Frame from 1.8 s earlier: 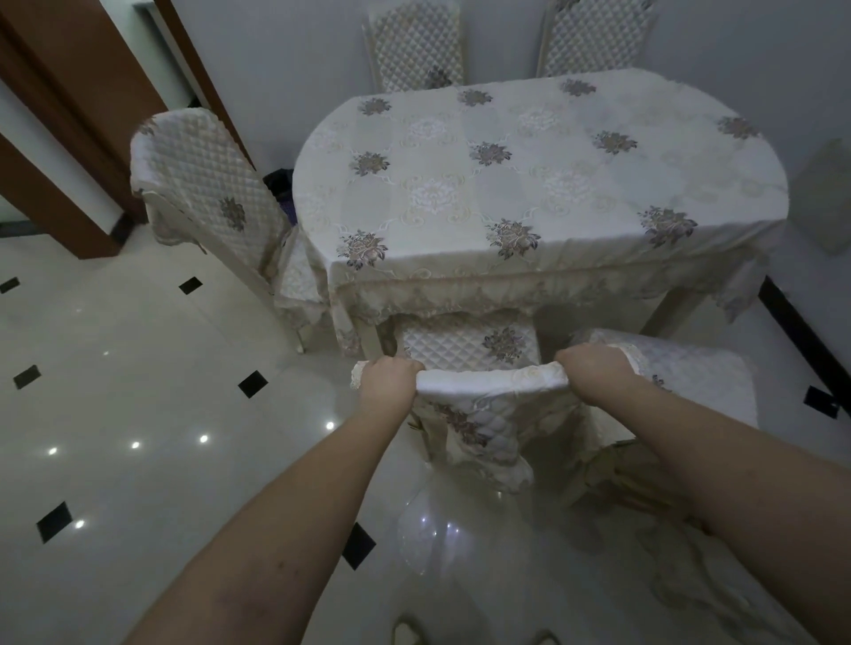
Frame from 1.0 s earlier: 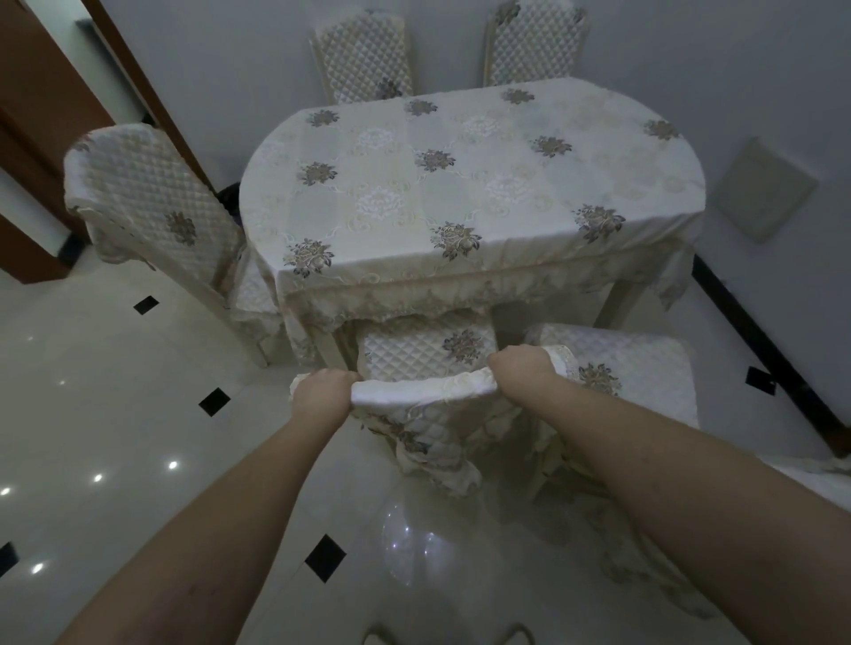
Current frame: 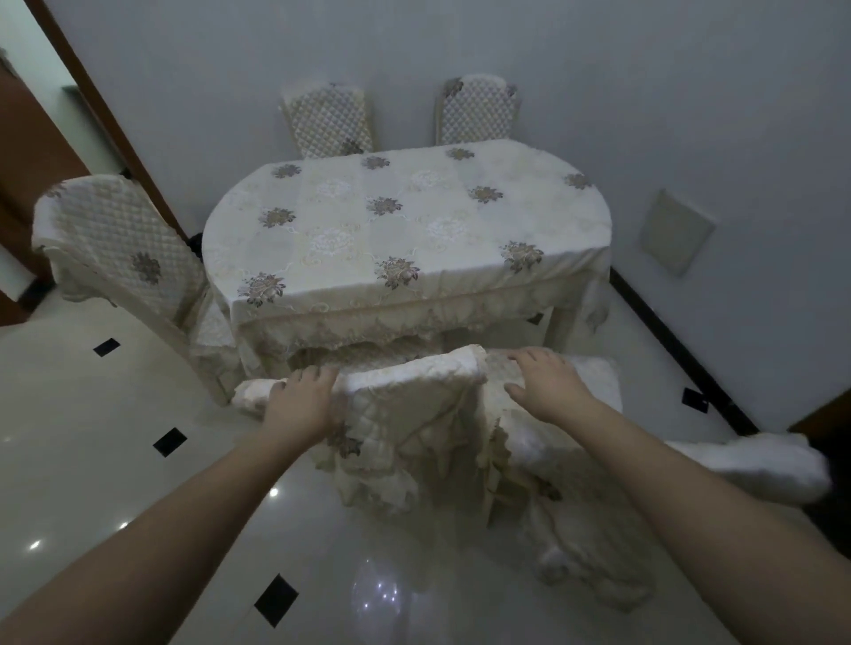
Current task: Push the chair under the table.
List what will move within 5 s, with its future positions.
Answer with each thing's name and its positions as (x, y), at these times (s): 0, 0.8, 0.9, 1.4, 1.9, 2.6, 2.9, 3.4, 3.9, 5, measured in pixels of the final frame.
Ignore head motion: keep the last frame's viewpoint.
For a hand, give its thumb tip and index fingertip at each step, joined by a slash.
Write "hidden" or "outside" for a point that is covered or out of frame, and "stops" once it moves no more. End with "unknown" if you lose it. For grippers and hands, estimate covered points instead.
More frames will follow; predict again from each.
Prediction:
dining chair with quilted cream cover: (585, 472) (623, 499) (635, 496) (648, 476) (624, 471) (618, 455) (614, 445) (612, 424) (602, 393) (571, 366)
left hand: (346, 406)/(338, 363) (545, 480)/(549, 422) (576, 476)/(579, 417) (608, 480)/(610, 411) (579, 473)/(573, 419) (579, 445)/(571, 428) (580, 443)/(569, 427) (574, 418)/(564, 402) (558, 388)/(548, 374) (535, 347)/(528, 336)
right hand: (505, 381)/(510, 353) (699, 483)/(708, 443) (714, 485)/(723, 442) (742, 484)/(736, 421) (715, 475)/(708, 423) (702, 446)/(679, 430) (698, 426)/(669, 413) (683, 401)/(660, 390) (663, 369)/(644, 356) (628, 334)/(615, 322)

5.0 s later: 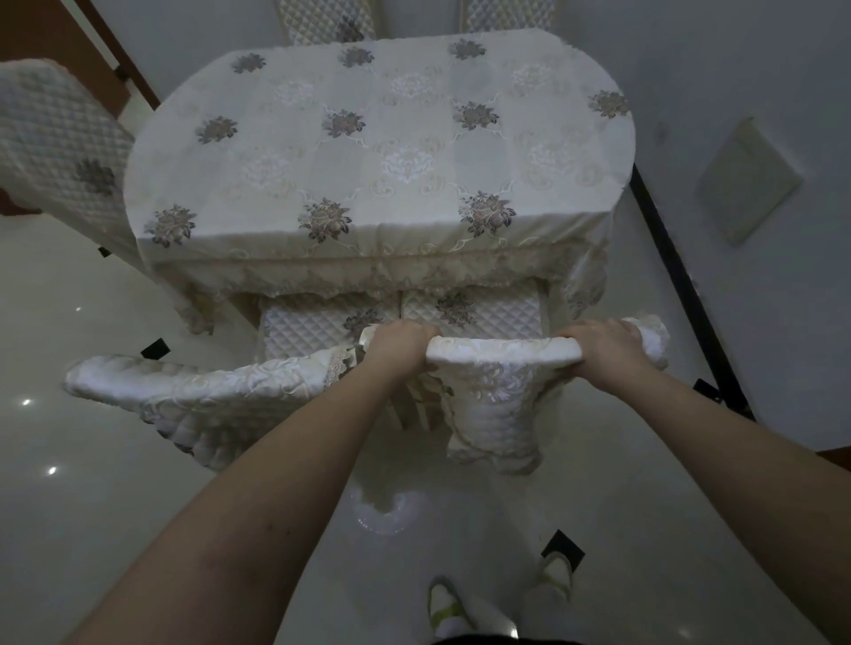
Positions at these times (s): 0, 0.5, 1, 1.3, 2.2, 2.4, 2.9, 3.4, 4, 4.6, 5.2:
dining chair with quilted cream cover: (246, 399) (246, 399) (246, 399) (246, 399) (244, 393) (271, 405) (266, 389) (269, 380) (275, 371) (275, 363) (268, 385)
left hand: (434, 358)/(433, 340) (436, 363)/(432, 333) (435, 363)/(424, 336) (428, 352)/(429, 335) (349, 374)/(319, 321) (270, 391)/(258, 337) (202, 400)/(192, 359) (203, 375)/(196, 348) (208, 361)/(199, 338) (204, 361)/(198, 331) (260, 375)/(260, 307)
right hand: (558, 363)/(549, 341) (562, 358)/(548, 335) (561, 359)/(550, 336) (565, 351)/(550, 330) (530, 370)/(534, 314) (394, 368)/(416, 307) (276, 390)/(272, 346) (275, 364)/(282, 326) (282, 354)/(283, 315) (292, 368)/(292, 315) (404, 426)/(426, 363)

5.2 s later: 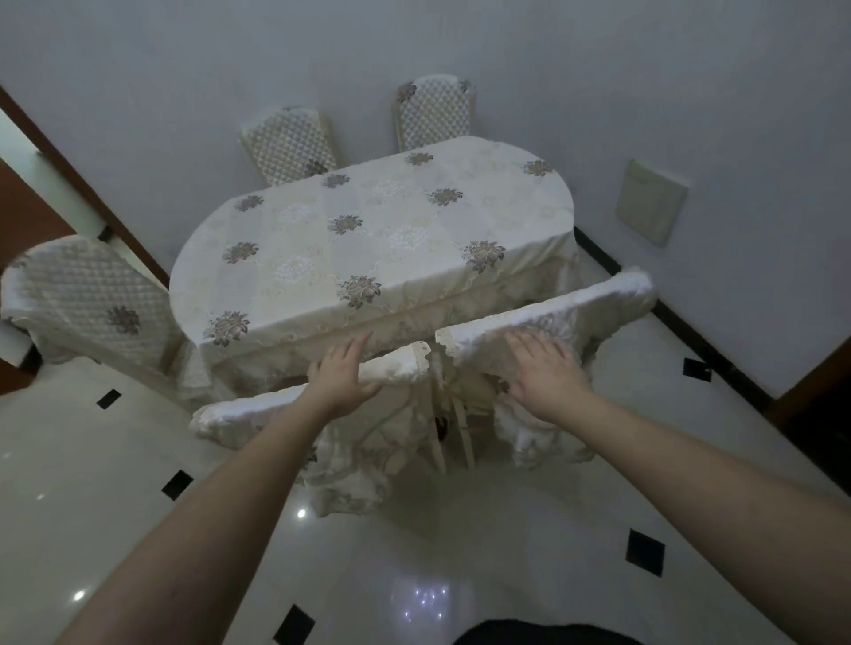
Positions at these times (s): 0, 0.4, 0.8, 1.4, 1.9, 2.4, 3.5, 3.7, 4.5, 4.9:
dining chair with quilted cream cover: (352, 428) (324, 419) (324, 419) hidden hidden hidden hidden hidden hidden hidden
left hand: (384, 378)/(369, 329) (529, 371)/(519, 326) (689, 333)/(687, 295) (754, 188)/(730, 178) (811, 44)/(784, 38) (717, 24)/(697, 20) (596, 39)/(585, 34) (572, 42)/(560, 38) (500, 49)/(491, 44) (481, 50)/(471, 51)
right hand: (510, 374)/(510, 325) (653, 361)/(649, 311) (760, 331)/(760, 285) (813, 184)/(822, 164) outside/(845, 57) (786, 15)/(766, 20) (623, 28)/(617, 41) (597, 37)/(590, 39) (521, 38)/(516, 38) (495, 38)/(489, 27)

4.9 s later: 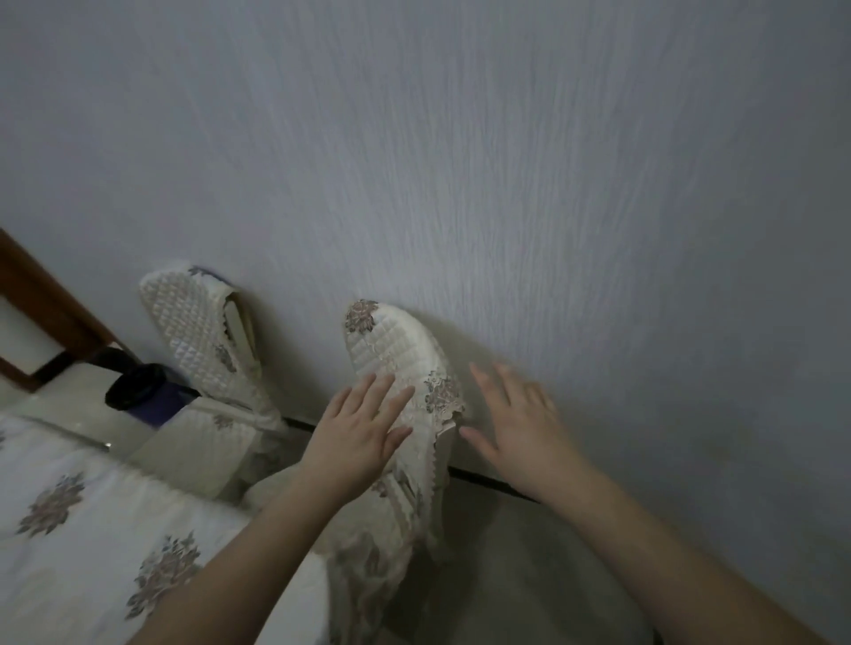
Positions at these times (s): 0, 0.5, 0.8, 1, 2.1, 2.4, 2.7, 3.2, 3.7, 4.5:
dining chair with quilted cream cover: (399, 432) (399, 432) (399, 432) (396, 400) (362, 405) (328, 411) (303, 413) (304, 399) (289, 392) (280, 391)
left hand: (406, 424)/(404, 390) (380, 367)/(373, 340) (395, 350)/(391, 323) (404, 348)/(404, 310) (375, 345)/(360, 321) (335, 350)/(316, 328) (306, 354)/(279, 338) (296, 360)/(272, 346) (338, 362)/(329, 377) (337, 365)/(325, 390)
right hand: (461, 422)/(476, 358) (409, 376)/(413, 329) (403, 366)/(413, 326) (410, 383)/(434, 338) (388, 383)/(390, 338) (353, 384)/(350, 339) (326, 386)/(319, 344) (323, 373)/(312, 333) (296, 361)/(296, 332) (294, 371)/(291, 344)

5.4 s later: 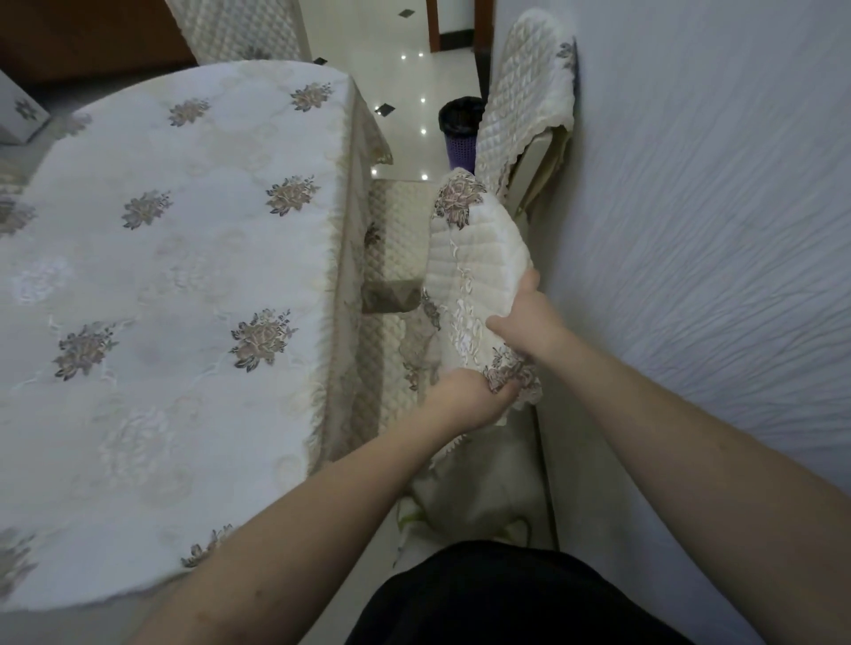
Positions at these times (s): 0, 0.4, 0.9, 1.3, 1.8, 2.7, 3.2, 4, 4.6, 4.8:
dining chair with quilted cream cover: (463, 317) (474, 313) (465, 311) (452, 338) (399, 389) (459, 335) (460, 331) (471, 322) stops
left hand: (517, 381)/(473, 404) (525, 380)/(483, 400) (526, 381)/(479, 401) (414, 370)/(405, 356) (302, 437)/(306, 380) (312, 482)/(303, 420) (335, 470)/(326, 409) (347, 460)/(338, 400) (344, 465)/(332, 410) (303, 485)/(290, 430)
right hand: (491, 319)/(535, 268) (500, 321)/(545, 268) (492, 313)/(538, 257) (493, 338)/(527, 286) (453, 453)/(466, 394) (496, 351)/(528, 336) (493, 374)/(510, 378) (500, 364)/(525, 359) (496, 367)/(522, 353) (496, 402)/(532, 365)

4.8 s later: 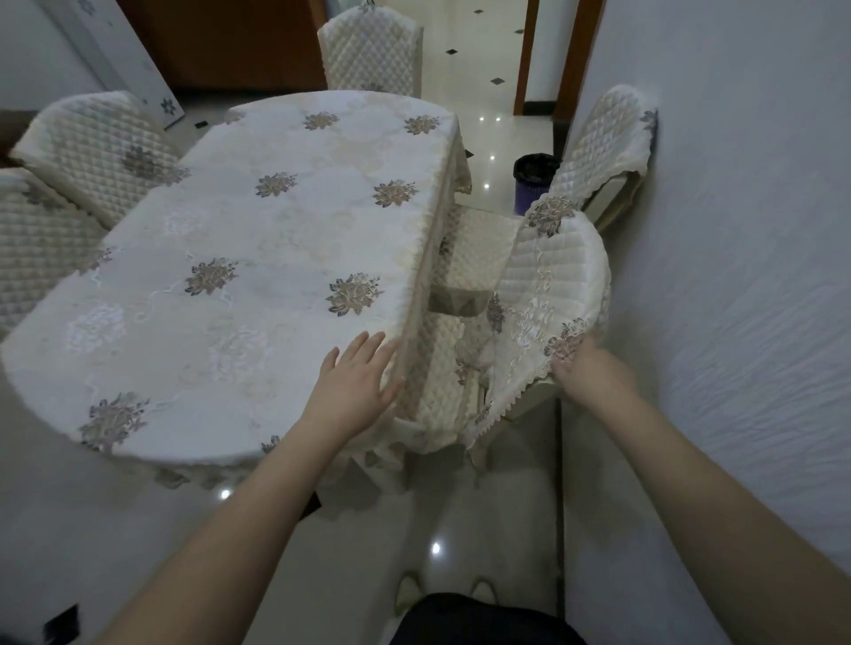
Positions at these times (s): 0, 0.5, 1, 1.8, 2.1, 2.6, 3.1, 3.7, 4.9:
left hand: (400, 374)/(395, 335) (270, 429)/(255, 389) outside outside outside outside outside outside outside
right hand: (555, 359)/(589, 340) (430, 390)/(436, 353) (137, 443)/(142, 399) outside outside outside outside outside outside

